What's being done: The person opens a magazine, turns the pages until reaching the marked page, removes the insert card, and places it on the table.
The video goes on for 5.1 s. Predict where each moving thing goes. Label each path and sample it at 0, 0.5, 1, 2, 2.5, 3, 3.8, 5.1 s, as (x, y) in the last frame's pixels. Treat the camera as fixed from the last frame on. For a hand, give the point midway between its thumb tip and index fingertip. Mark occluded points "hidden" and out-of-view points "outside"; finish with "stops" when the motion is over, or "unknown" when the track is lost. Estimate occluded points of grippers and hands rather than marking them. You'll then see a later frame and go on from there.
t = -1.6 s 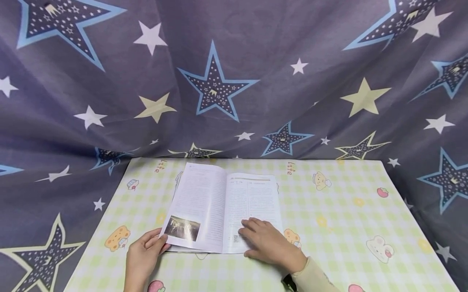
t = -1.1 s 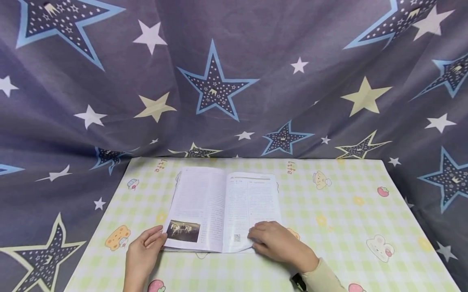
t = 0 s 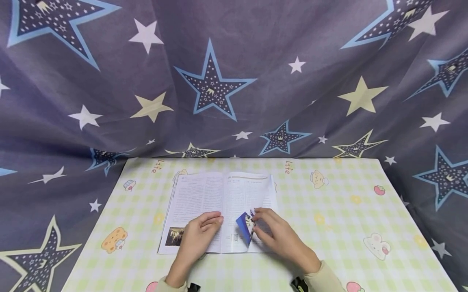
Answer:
left hand: (216, 215) (226, 221) (190, 220) (160, 224) (164, 221) (201, 216) (217, 216) (159, 224)
right hand: (248, 223) (236, 229) (234, 231) (243, 238) (261, 218) (252, 212) (235, 220) (237, 241)

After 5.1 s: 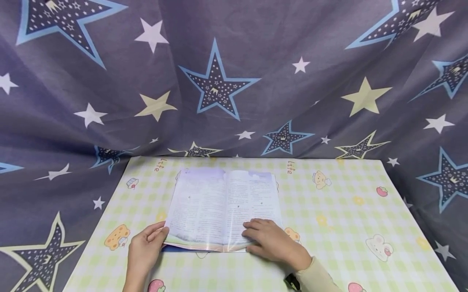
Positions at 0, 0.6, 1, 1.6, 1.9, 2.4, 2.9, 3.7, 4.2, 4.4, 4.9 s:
left hand: (162, 222) (164, 218) (186, 215) (203, 215) (217, 214) (234, 220) (216, 217) (177, 222) (162, 226) (159, 228) (157, 230)
right hand: (239, 240) (259, 229) (260, 221) (262, 214) (252, 216) (243, 218) (247, 219) (246, 221) (247, 218) (247, 216) (246, 213)

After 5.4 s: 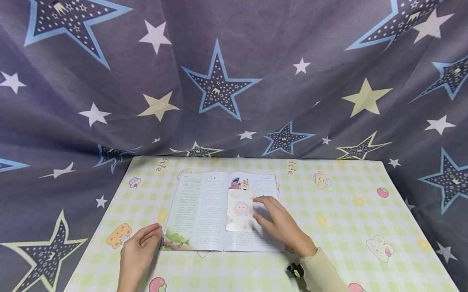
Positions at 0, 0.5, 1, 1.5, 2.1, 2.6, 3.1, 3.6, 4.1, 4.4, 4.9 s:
white card with pink cartoon: (241, 210) (241, 210) (241, 210) (242, 211) (242, 210) (243, 209) (246, 209) (253, 206) (283, 206) (305, 204) (316, 203)
left hand: (156, 225) (169, 222) (174, 222) (177, 221) (178, 221) stops
right hand: (247, 206) (244, 190) (243, 189) (243, 193) (243, 194) (246, 192) (252, 189) (261, 186) (287, 184) (303, 182) (313, 181)

